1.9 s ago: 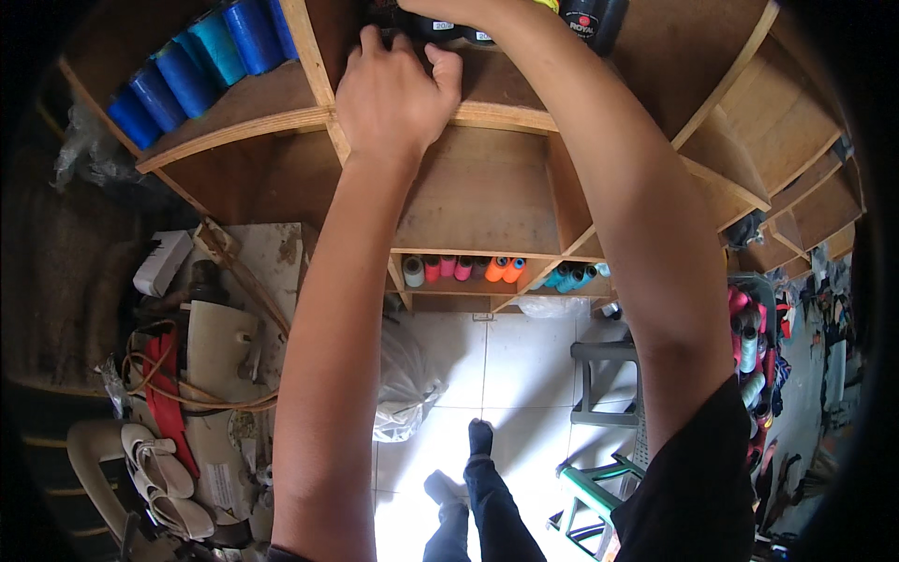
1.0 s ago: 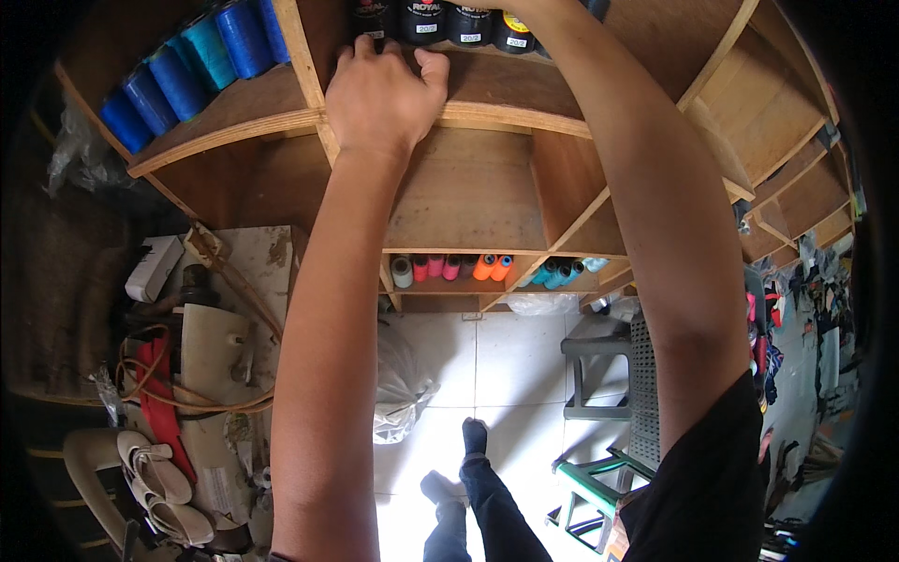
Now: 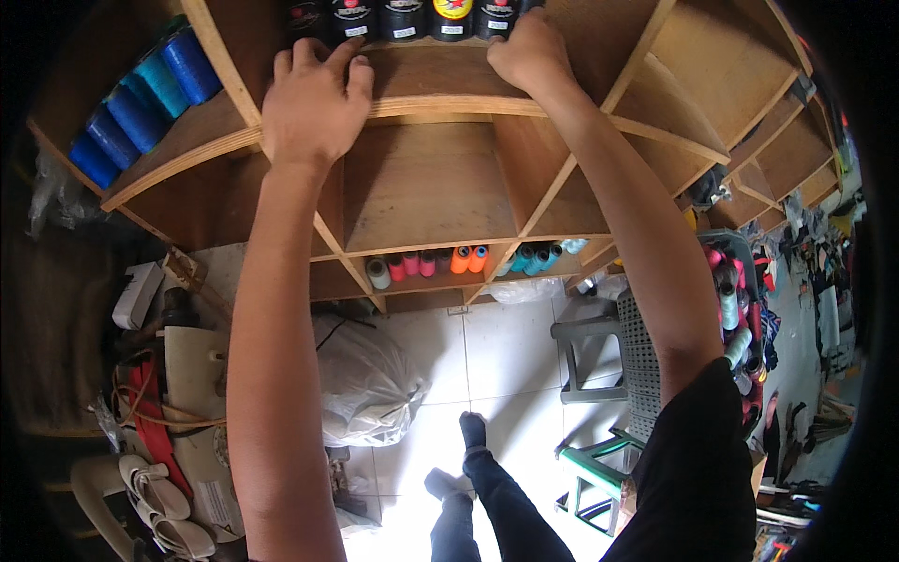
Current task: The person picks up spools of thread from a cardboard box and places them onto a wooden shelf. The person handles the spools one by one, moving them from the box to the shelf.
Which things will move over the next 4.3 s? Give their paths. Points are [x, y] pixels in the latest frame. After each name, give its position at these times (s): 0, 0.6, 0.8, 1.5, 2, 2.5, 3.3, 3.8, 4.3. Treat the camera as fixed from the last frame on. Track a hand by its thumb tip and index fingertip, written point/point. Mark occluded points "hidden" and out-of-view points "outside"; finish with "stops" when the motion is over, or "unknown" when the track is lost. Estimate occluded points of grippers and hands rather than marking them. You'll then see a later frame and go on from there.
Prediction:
left hand: [359, 62]/[353, 41] [352, 83]/[335, 54] [373, 320]/[363, 312] outside outside outside outside outside outside
right hand: [505, 35]/[520, 23] [510, 414]/[518, 403] [534, 528]/[537, 523] outside outside outside outside outside outside

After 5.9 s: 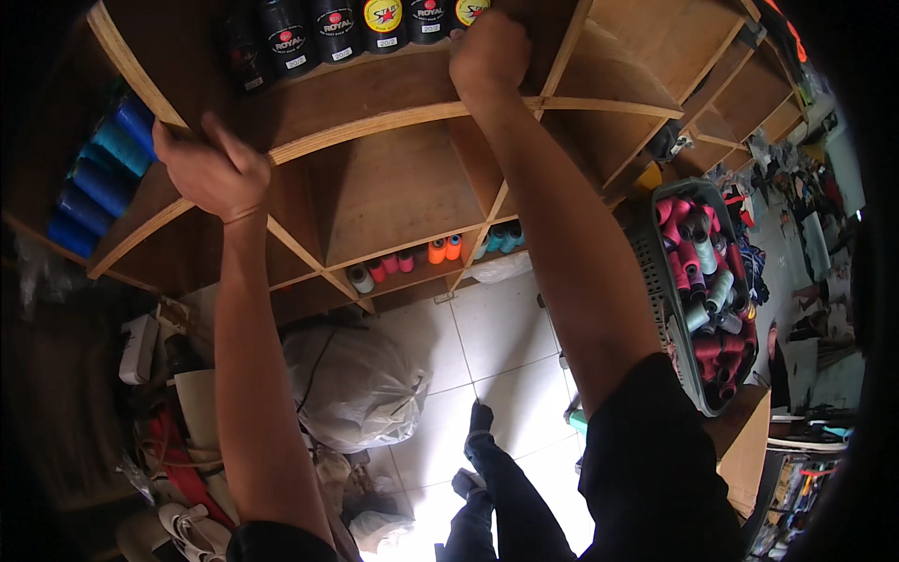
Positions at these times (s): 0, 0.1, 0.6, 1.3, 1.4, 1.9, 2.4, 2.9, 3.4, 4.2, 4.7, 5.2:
black thread spool with Royal label: hidden hidden hidden hidden hidden hidden hidden [685, 518] [717, 509] [712, 502] [700, 513] [672, 531]
left hand: [216, 110]/[159, 118] [216, 107]/[158, 117] [217, 102]/[168, 112] [390, 312]/[371, 309] [485, 418]/[488, 410] [677, 528]/[697, 513] [668, 520]/[675, 515] [693, 531]/[692, 505] [719, 509]/[705, 506] [710, 498]/[704, 502] [698, 508]/[693, 508] [673, 535]/[666, 510]
right hand: [467, 29]/[475, 28] [477, 23]/[479, 25] [478, 19]/[479, 28] outside outside [691, 527]/[690, 525] [629, 527]/[637, 507] [695, 510]/[685, 505] [629, 504]/[623, 502] [627, 516]/[630, 508] [706, 512]/[701, 503] [709, 523]/[705, 492]

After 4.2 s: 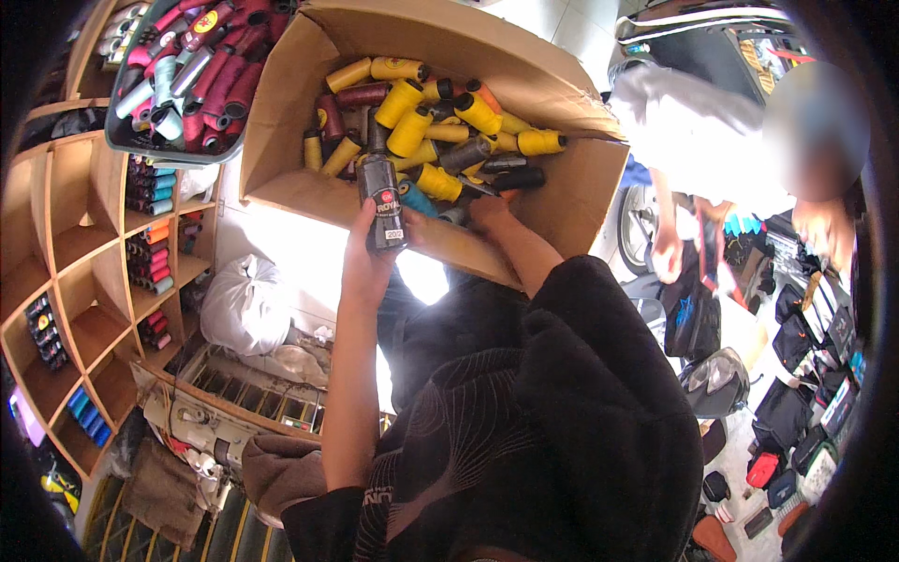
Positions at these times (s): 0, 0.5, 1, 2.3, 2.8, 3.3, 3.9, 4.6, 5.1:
black thread spool with Royal label: [381, 201] [307, 259] [188, 348] [59, 360] [61, 360] [64, 360] [64, 364] [64, 364] hidden
black thread spool with Royal label: hidden [482, 168] [222, 287] [54, 342] [62, 342] [60, 345] [58, 353] [58, 353] hidden
left hand: [367, 201]/[396, 199] [288, 261]/[318, 247] [187, 352]/[197, 322] [62, 354]/[63, 368] [63, 360]/[61, 373] [69, 357]/[66, 367] [74, 351]/[73, 365] [196, 309]/[191, 296] [316, 288]/[319, 271]
right hand: [472, 220]/[478, 206] [493, 181]/[495, 166] [256, 298]/[240, 260] [55, 344]/[50, 333] [58, 337]/[49, 332] [61, 337]/[53, 333] [71, 331]/[61, 327] [295, 294]/[301, 288] [391, 285]/[397, 278]

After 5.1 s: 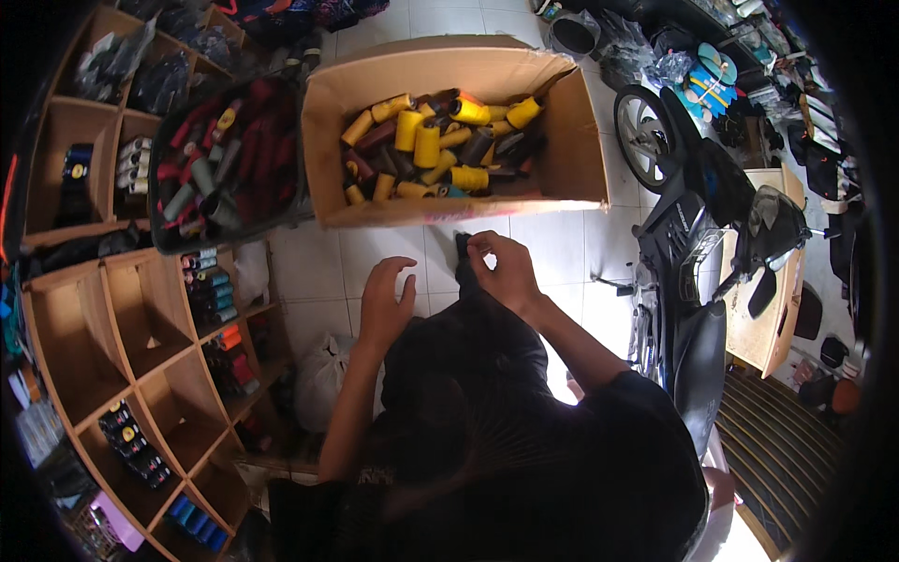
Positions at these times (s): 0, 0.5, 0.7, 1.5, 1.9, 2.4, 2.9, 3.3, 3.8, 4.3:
black thread spool with yellow star label: hidden hidden hidden hidden [529, 176] [472, 168] [418, 159] [430, 144] [411, 220] [325, 401]
black thread spool with yellow star label: hidden hidden hidden hidden hidden [525, 143] [529, 152] [532, 160] [464, 186] [334, 347]
left hand: [411, 281]/[408, 265] [393, 229]/[394, 219] [385, 235]/[393, 224] [378, 236]/[387, 217] [389, 236]/[392, 211] [476, 156]/[473, 161] [413, 149]/[428, 160] [410, 132]/[437, 137] [386, 218]/[405, 205] [320, 401]/[318, 389]
right hand: [472, 251]/[474, 244] [490, 204]/[495, 207] [487, 210]/[491, 211] [514, 173]/[503, 163] [518, 172]/[534, 161] [476, 148]/[471, 171] [503, 204]/[507, 187] [514, 178]/[528, 166] [467, 187]/[450, 172] [340, 344]/[337, 326]

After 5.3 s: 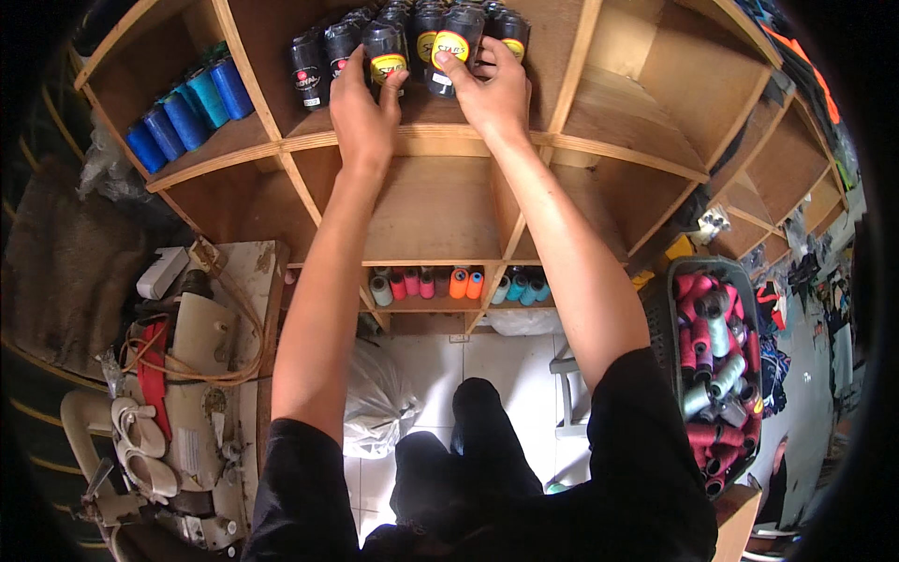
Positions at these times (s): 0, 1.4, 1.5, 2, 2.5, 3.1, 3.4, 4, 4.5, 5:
black thread spool with yellow star label: [452, 51] [432, 52] [432, 52] [432, 52] [432, 52] hidden hidden hidden hidden hidden
left hand: [403, 69]/[359, 48] [393, 89]/[359, 93] [377, 107]/[352, 114] [380, 480]/[375, 470] [474, 554]/[476, 551] outside outside outside [611, 528]/[611, 515] [585, 530]/[590, 508]
right hand: [436, 58]/[470, 44] [446, 152]/[479, 128] [469, 264]/[493, 248] outside outside outside outside outside/[605, 554] outside outside

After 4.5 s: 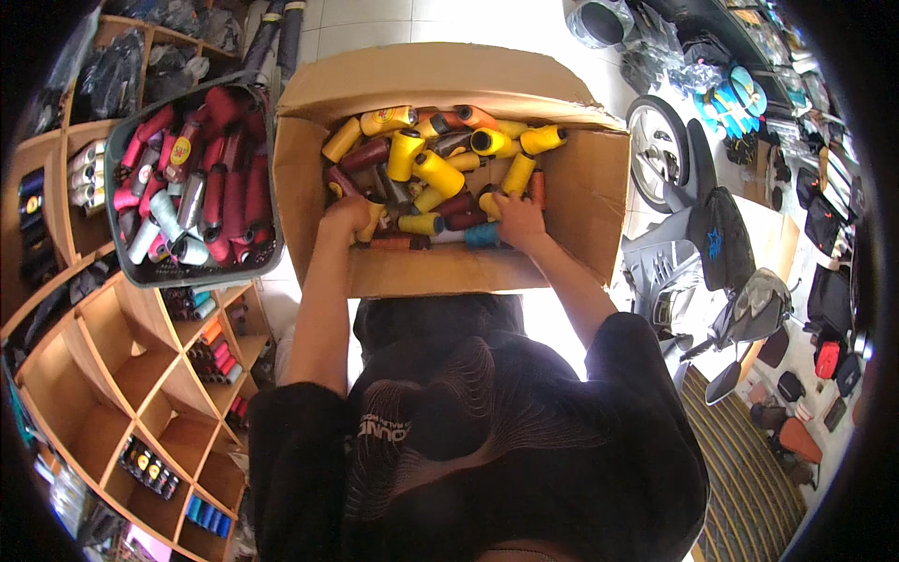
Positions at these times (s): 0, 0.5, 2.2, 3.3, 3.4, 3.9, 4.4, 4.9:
dark navy thread spool: hidden hidden hidden [382, 204] [383, 212] [356, 213] hidden hidden
grey thread spool with yellow star label: hidden hidden hidden [477, 186] [491, 192] [414, 217] [366, 230] [387, 235]
left hand: [371, 220]/[364, 209] [383, 228]/[369, 211] [334, 215]/[321, 198] [384, 224]/[368, 201] [379, 230]/[364, 211] [403, 205]/[401, 200] [388, 221]/[366, 219] [410, 241]/[372, 216]
right hand: [500, 227]/[495, 198] [494, 219]/[519, 198] [500, 228]/[509, 212] [472, 180]/[477, 174] [488, 177]/[480, 183] [439, 218]/[420, 211] [449, 236]/[454, 220] [458, 256]/[471, 252]

